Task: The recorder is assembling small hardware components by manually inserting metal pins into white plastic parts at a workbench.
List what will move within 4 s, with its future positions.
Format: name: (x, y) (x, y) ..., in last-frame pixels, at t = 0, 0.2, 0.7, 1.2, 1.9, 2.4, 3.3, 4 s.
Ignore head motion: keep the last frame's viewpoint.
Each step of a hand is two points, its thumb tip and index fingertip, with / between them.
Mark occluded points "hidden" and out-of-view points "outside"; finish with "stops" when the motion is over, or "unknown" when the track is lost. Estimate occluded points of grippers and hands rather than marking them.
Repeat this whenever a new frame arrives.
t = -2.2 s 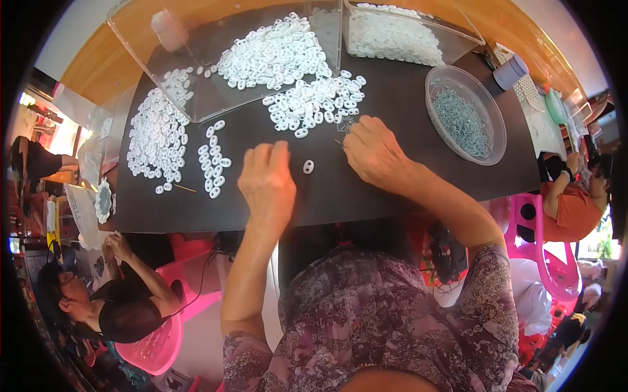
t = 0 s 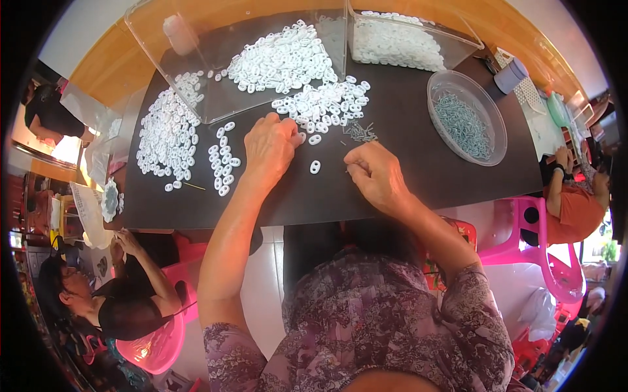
white two-hole plastic part: (302, 136) (304, 142) (284, 162) stops
white two-hole plastic part: hidden hidden hidden hidden (323, 158) (327, 174) (332, 212) (335, 232)
small metal pin: hidden hidden hidden hidden hidden (334, 175) (339, 210) (340, 228)
left hand: (297, 139)/(290, 136) (299, 142)/(288, 135) (293, 143)/(293, 136) (290, 143)/(292, 135) (324, 159)/(326, 157) (326, 175)/(324, 165) (327, 215)/(330, 207) (331, 236)/(334, 228)
right hand: (355, 165)/(355, 161) (354, 167)/(353, 163) (357, 160)/(355, 154) (354, 156)/(353, 148) (337, 164)/(340, 154) (343, 176)/(344, 168) (351, 207)/(350, 193) (349, 228)/(350, 215)

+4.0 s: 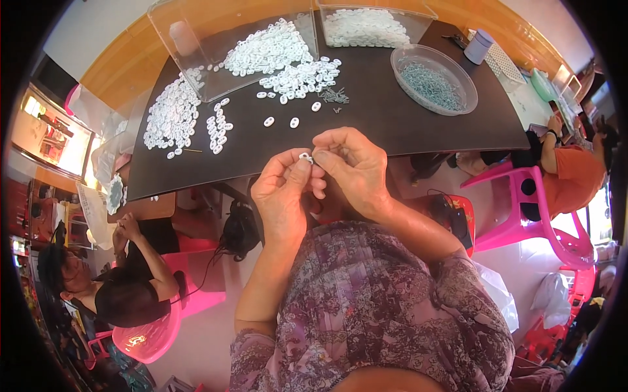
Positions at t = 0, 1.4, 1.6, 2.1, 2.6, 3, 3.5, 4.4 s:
white two-hole plastic part: (306, 157) (309, 155) (305, 154) (305, 150) (283, 147) (277, 148) (289, 137) (298, 138)
small metal pin: (311, 156) hidden hidden hidden (288, 144) (283, 144) (294, 132) hidden
left hand: (302, 159)/(305, 154) (309, 157)/(313, 154) (305, 155)/(308, 153) (306, 153)/(310, 150) (281, 148)/(286, 146) (275, 149)/(279, 146) (289, 139)/(290, 131) (300, 137)/(299, 131)
right hand: (319, 154)/(319, 143) (320, 154)/(322, 154) (317, 151)/(319, 153) (316, 146)/(316, 149) (311, 122)/(306, 114) (304, 125)/(295, 123) (307, 120)/(301, 120) (309, 130)/(303, 125)

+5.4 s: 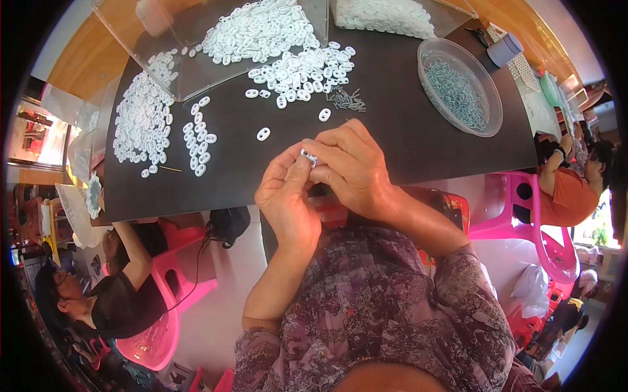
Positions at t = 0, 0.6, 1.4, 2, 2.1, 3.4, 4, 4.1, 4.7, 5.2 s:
white two-hole plastic part: (308, 156) (313, 161) (301, 171) (305, 180) (307, 179) (300, 188) (367, 81) (386, 19) hidden hidden
white two-hole plastic part: (312, 164) (316, 171) (305, 179) (308, 186) (309, 184) (301, 192) (365, 85) (384, 23) hidden hidden
left hand: (299, 157)/(299, 146) (303, 164)/(303, 149) (292, 180)/(292, 164) (298, 187)/(298, 173) (297, 184)/(298, 173) (289, 194)/(292, 185) (290, 165)/(288, 147) (298, 155)/(299, 141) (332, 132)/(344, 109) (337, 137)/(344, 116)
right hand: (315, 168)/(311, 145) (320, 175)/(315, 155) (306, 184)/(307, 161) (312, 187)/(309, 169) (309, 187)/(312, 170) (299, 192)/(302, 175) (371, 86)/(371, 71) (389, 26)/(387, 12) outside (371, 86)/(365, 78)

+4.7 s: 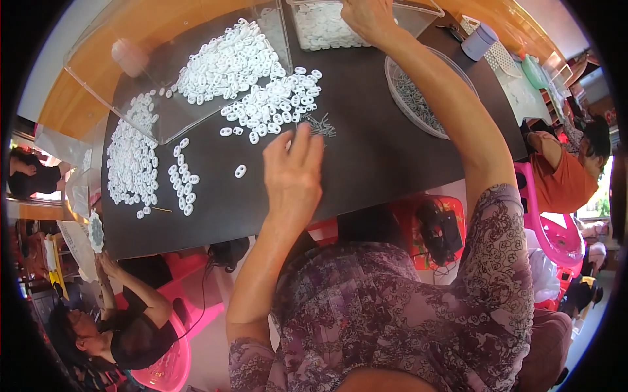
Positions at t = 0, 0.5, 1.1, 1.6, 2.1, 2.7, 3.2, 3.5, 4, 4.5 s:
white two-hole plastic part: (237, 130) (237, 130) (237, 130) hidden hidden hidden (256, 164) (274, 190) (279, 199) (279, 201)
small metal pin: hidden hidden hidden hidden hidden hidden hidden (290, 190) (284, 199) (283, 201)
left hand: (309, 159)/(317, 136) (314, 163)/(319, 142) (274, 197)/(273, 185) (241, 141)/(243, 130) (233, 131)/(238, 125) (238, 135)/(236, 132) (258, 167)/(257, 162) (272, 190)/(273, 189) (278, 199)/(278, 198) (278, 200)/(277, 199)
right hand: outside (343, 107)/(335, 100) (329, 119)/(334, 121) (338, 121)/(336, 118) (339, 140)/(339, 136) (322, 154)/(320, 149) (305, 173)/(302, 162) (302, 187)/(297, 179) (294, 197)/(289, 190) (293, 199)/(290, 195)

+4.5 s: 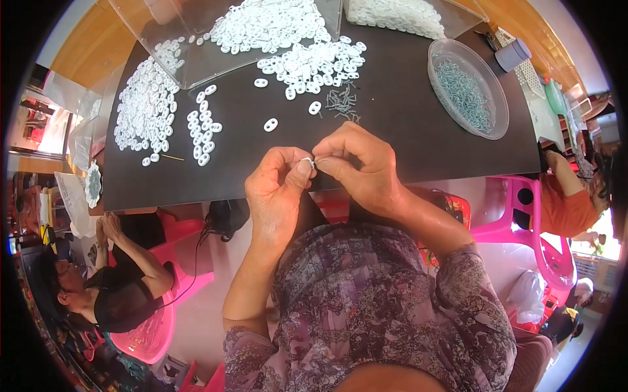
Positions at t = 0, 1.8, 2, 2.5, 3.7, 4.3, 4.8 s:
white two-hole plastic part: (307, 162) (301, 169) (301, 169) (300, 171) (296, 170) stops
left hand: (310, 159)/(308, 159) (301, 170)/(303, 167) (300, 170)/(301, 167) (300, 171)/(299, 168) (295, 173)/(292, 172) (294, 171)/(293, 167) (296, 176)/(296, 174)
right hand: (325, 161)/(324, 155) (315, 169)/(315, 162) (314, 170)/(315, 164) (309, 171)/(315, 171) (307, 172)/(309, 173) (309, 171)/(308, 171) (304, 176)/(308, 177)

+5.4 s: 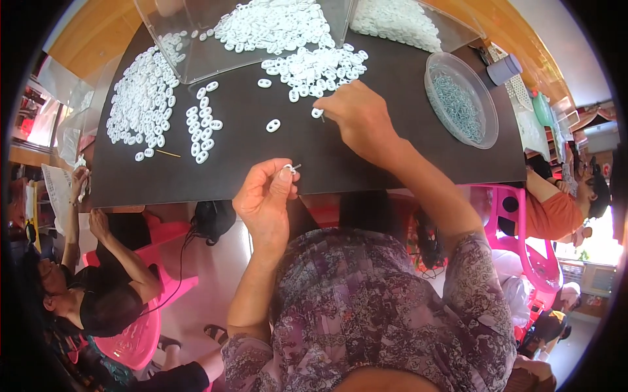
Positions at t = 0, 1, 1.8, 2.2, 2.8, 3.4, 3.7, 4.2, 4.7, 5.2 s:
white two-hole plastic part: (318, 112) (324, 132) (344, 148) (344, 144) (337, 151) (336, 157) (332, 164) (333, 165) (328, 163) (332, 169)
white two-hole plastic part: (289, 169) (294, 148) (321, 157) (324, 158) (324, 166) (326, 168) (327, 171) (327, 171) (326, 169) (331, 178)
small metal pin: (297, 166) (300, 145) (329, 154) (330, 153) (330, 161) (332, 165) hidden hidden hidden hidden
left hand: (286, 170)/(288, 163) (288, 147)/(290, 144) (319, 156)/(317, 147) (323, 160)/(320, 146) (326, 166)/(323, 156) (328, 171)/(326, 160) (332, 171)/(323, 152) (333, 173)/(323, 150) (321, 167)/(316, 147) (321, 174)/(317, 158)
right hand: (332, 110)/(322, 107) (329, 133)/(322, 124) (349, 150)/(340, 142) (351, 143)/(342, 134) (345, 150)/(338, 143) (346, 156)/(339, 149) (342, 164)/(337, 156) (341, 166)/(338, 157) (335, 181)/(333, 162) (336, 182)/(335, 165)

